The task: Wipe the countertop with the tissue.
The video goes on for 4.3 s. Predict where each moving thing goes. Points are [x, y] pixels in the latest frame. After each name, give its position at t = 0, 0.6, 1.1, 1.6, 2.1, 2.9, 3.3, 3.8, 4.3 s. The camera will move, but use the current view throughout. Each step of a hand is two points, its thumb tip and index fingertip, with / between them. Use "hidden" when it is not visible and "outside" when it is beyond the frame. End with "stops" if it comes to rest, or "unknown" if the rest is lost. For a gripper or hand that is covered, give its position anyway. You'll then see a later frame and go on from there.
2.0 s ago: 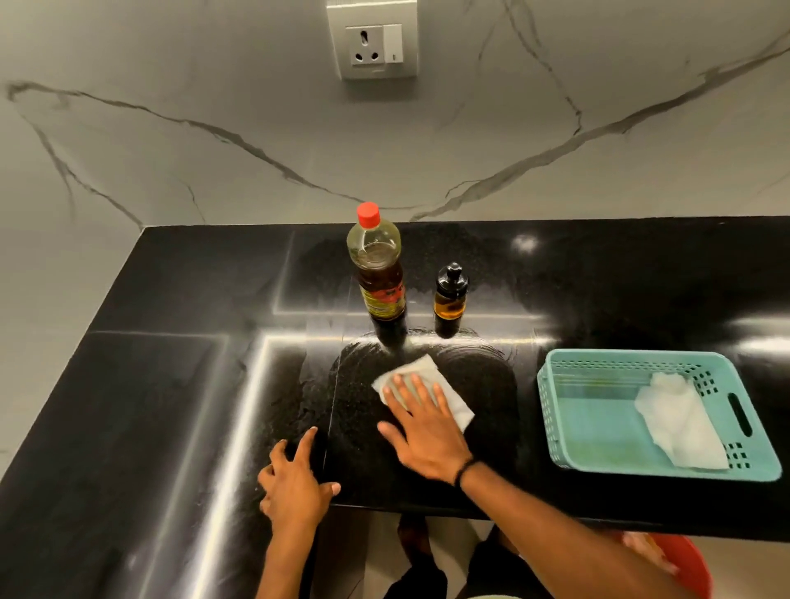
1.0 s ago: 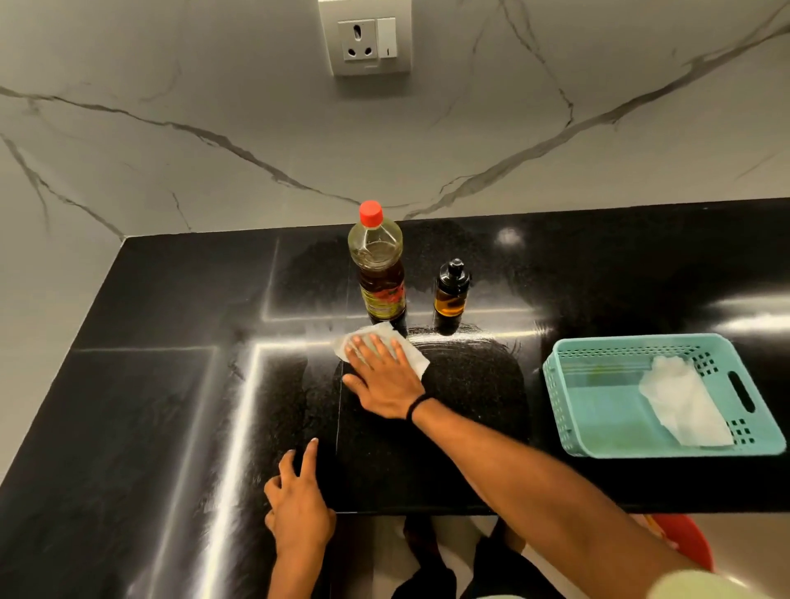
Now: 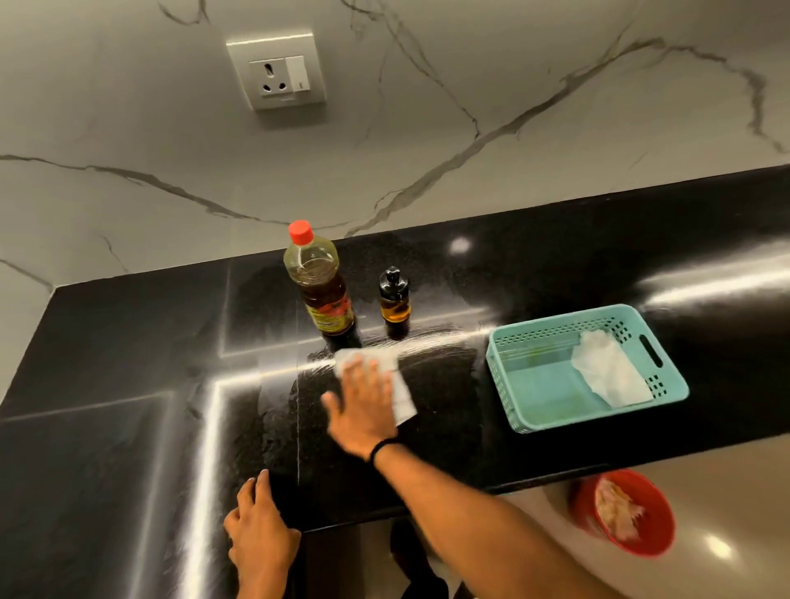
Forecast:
white wiping tissue: [377, 383] [437, 470] [456, 360] [425, 377] [312, 393] [349, 377] [431, 350] [326, 403] [442, 371]
right hand: [331, 395]/[356, 362] [386, 488]/[407, 449] [420, 358]/[436, 331] [383, 381]/[403, 346] [271, 418]/[278, 381] [308, 396]/[334, 359] [405, 353]/[426, 328] [307, 443]/[309, 400] [422, 381]/[430, 348]

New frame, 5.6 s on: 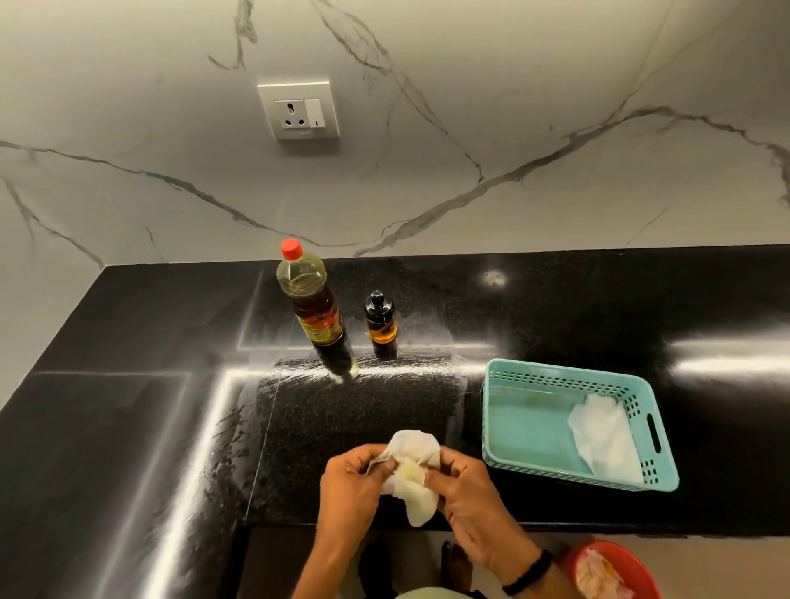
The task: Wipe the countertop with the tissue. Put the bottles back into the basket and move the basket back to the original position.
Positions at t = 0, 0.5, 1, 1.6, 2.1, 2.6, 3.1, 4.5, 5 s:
white wiping tissue: [411, 474] [412, 488] [427, 476] [489, 513] [608, 577] outside outside hidden hidden
left hand: [393, 462]/[404, 453] [392, 475]/[397, 470] [436, 487]/[440, 454] [503, 500]/[503, 499] [569, 572]/[590, 564] [561, 562]/[578, 548] [543, 559]/[556, 546] [297, 355]/[289, 337] [297, 306]/[280, 268]
right hand: [415, 471]/[408, 450] [400, 468]/[410, 461] [436, 499]/[422, 467] [491, 514]/[500, 480] [629, 588]/[619, 572] outside outside [333, 341]/[344, 326] [307, 304]/[314, 259]

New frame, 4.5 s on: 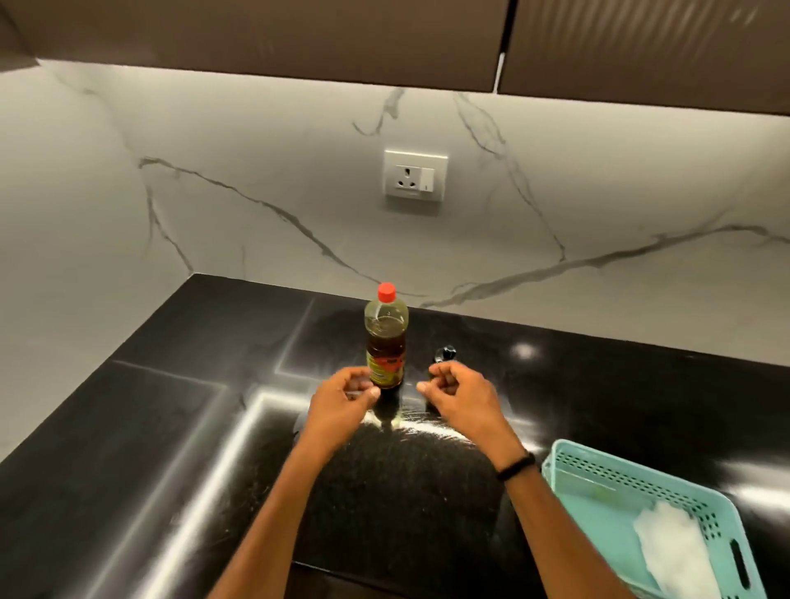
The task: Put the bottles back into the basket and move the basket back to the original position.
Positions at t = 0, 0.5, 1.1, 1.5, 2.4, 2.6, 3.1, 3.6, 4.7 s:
large oil bottle with red cap: [386, 338] [390, 339] [389, 343] [401, 341] [623, 436] [620, 452] [599, 462] [601, 464] [610, 461]
left hand: [378, 393]/[373, 374] [377, 345]/[366, 306] [371, 342]/[371, 313] [385, 342]/[383, 309] [626, 452]/[624, 403] [626, 465]/[624, 422] [605, 480]/[603, 433] [589, 473]/[588, 411] [433, 383]/[435, 354]
right hand: [418, 387]/[427, 375] [386, 345]/[398, 304] [380, 346]/[392, 303] [395, 347]/[407, 295] [636, 461]/[662, 387] [632, 478]/[658, 409] [609, 486]/[634, 426] [619, 500]/[660, 427] [436, 387]/[451, 359]

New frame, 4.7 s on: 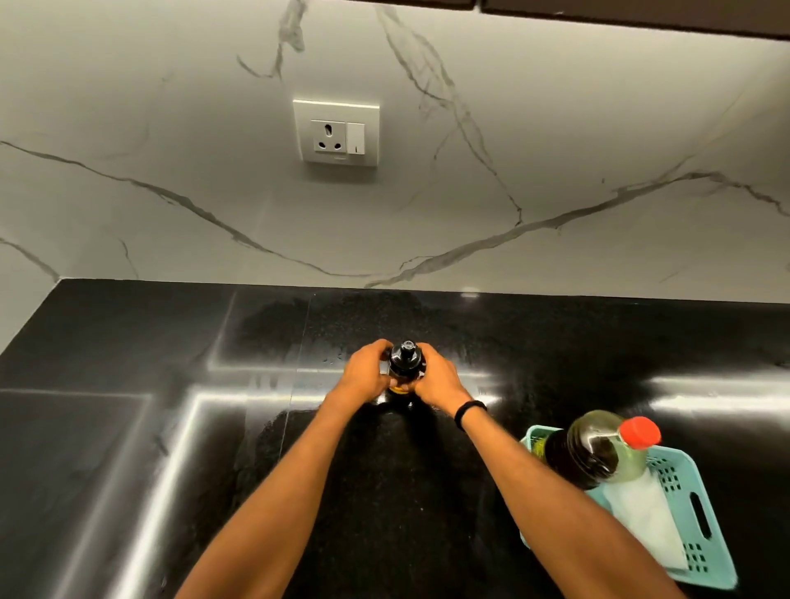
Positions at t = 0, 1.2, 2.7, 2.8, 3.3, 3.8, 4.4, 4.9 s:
large oil bottle with red cap: [590, 450] [590, 450] [590, 450] [590, 450] [590, 450] [590, 450] [578, 452] [547, 377]
small dark bottle with black cap: [405, 368] [533, 507] [630, 480] [628, 480] [629, 480] [630, 482] [615, 472] [582, 399]
teal plastic basket: [630, 506] [630, 506] [630, 506] [630, 506] [630, 506] [640, 514] [627, 499] [593, 419]
white folded tissue: [647, 519] [647, 519] [647, 519] [647, 519] [647, 519] [647, 519] [651, 505] [614, 422]
left hand: [394, 384]/[391, 350] [511, 526]/[517, 471] [637, 531]/[608, 463] [634, 531]/[607, 462] [644, 531]/[613, 473] [614, 556]/[542, 476] [598, 558]/[532, 469] [569, 470]/[531, 418]
right hand: [397, 389]/[410, 352] [519, 545]/[534, 474] [634, 513]/[609, 458] [629, 512]/[607, 458] [626, 511]/[607, 455] [699, 510]/[699, 484] [682, 569]/[717, 482] [642, 474]/[653, 408]

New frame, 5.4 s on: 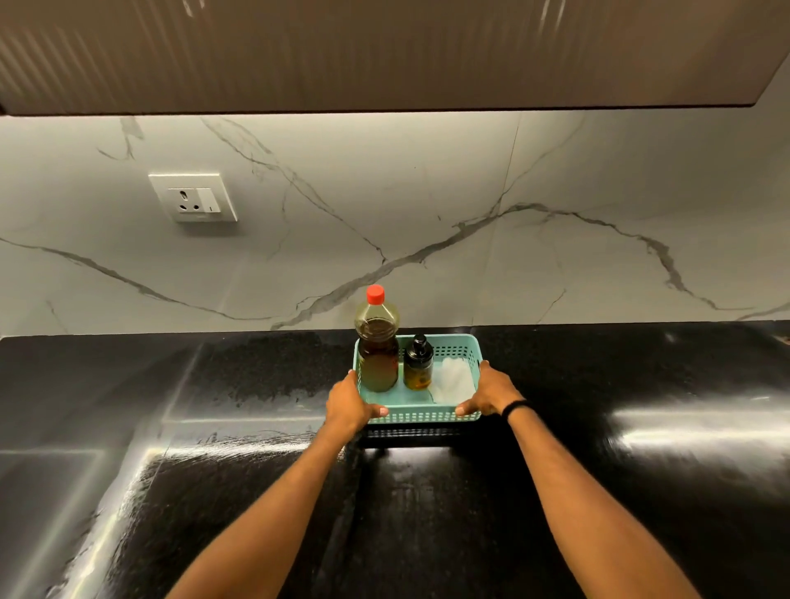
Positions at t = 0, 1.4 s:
large oil bottle with red cap: [378, 340] [375, 310]
small dark bottle with black cap: [418, 363] [411, 331]
teal plastic basket: [418, 378] [412, 346]
white folded tissue: [452, 379] [438, 344]
left hand: [393, 411]/[363, 380] [385, 371]/[356, 346]
right hand: [454, 417]/[480, 373] [446, 378]/[461, 348]

